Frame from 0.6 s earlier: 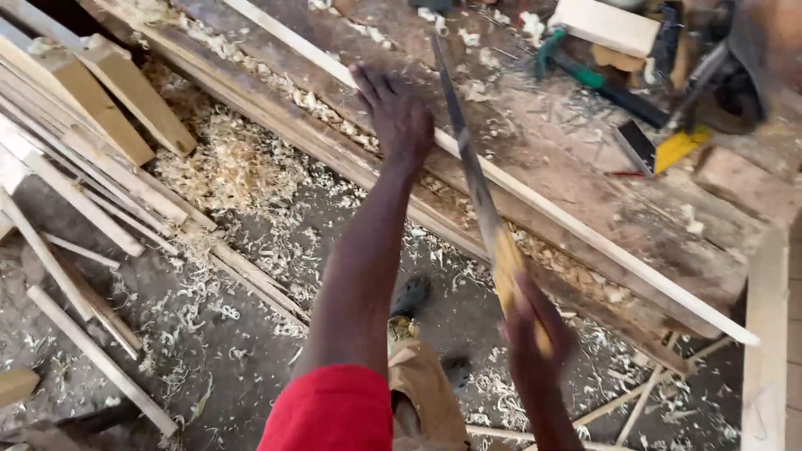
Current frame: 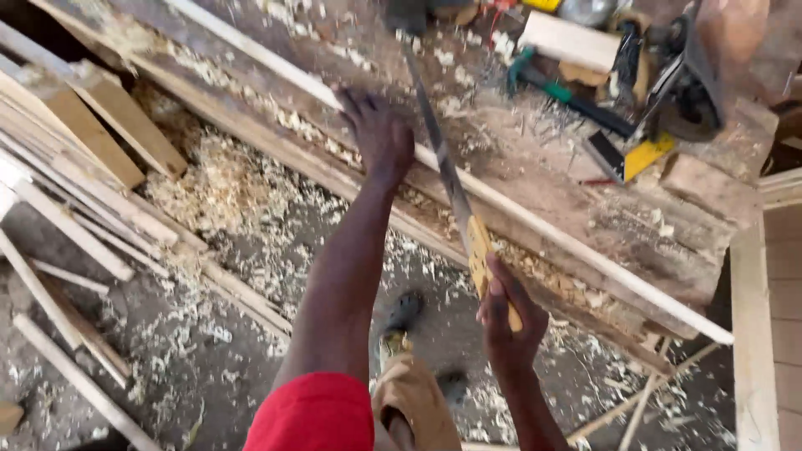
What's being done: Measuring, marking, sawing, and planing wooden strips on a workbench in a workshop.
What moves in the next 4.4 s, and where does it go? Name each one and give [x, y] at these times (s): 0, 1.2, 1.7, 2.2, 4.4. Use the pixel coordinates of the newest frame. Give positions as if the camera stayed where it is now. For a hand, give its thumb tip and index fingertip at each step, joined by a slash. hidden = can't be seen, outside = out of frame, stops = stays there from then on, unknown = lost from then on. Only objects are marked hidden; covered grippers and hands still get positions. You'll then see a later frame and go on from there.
hand saw with wooden handle: [461, 207] [457, 218] [450, 194] [456, 205] hidden
right hand: [494, 295]/[493, 271] [497, 309]/[495, 282] [485, 281]/[480, 256] [497, 313]/[501, 292] unknown

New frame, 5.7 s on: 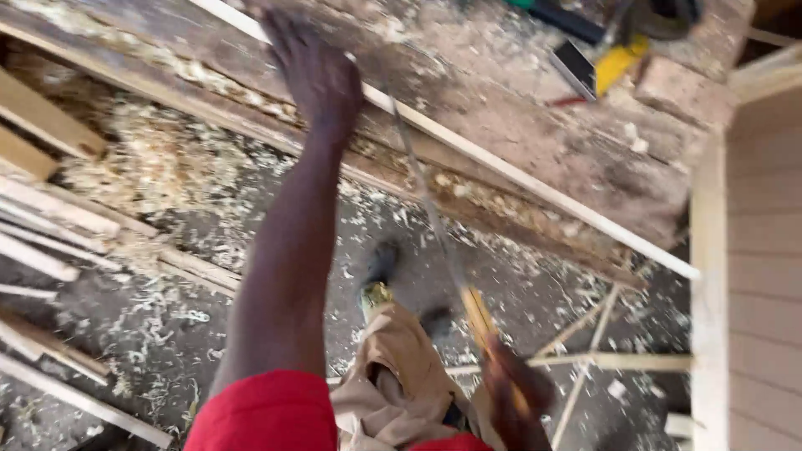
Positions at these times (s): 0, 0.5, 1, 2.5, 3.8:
hand saw with wooden handle: [451, 261] [462, 283] [437, 193] [460, 263] outside
long thin pale wooden strip: [407, 114] [414, 108] [408, 102] hidden outside
left hand: [318, 58]/[280, 11] [324, 61]/[286, 12] [353, 52]/[341, 30] unknown
right hand: [501, 363]/[491, 354] [507, 422]/[505, 388] [489, 334]/[485, 308] [514, 408]/[507, 377] [480, 117]/[497, 81]

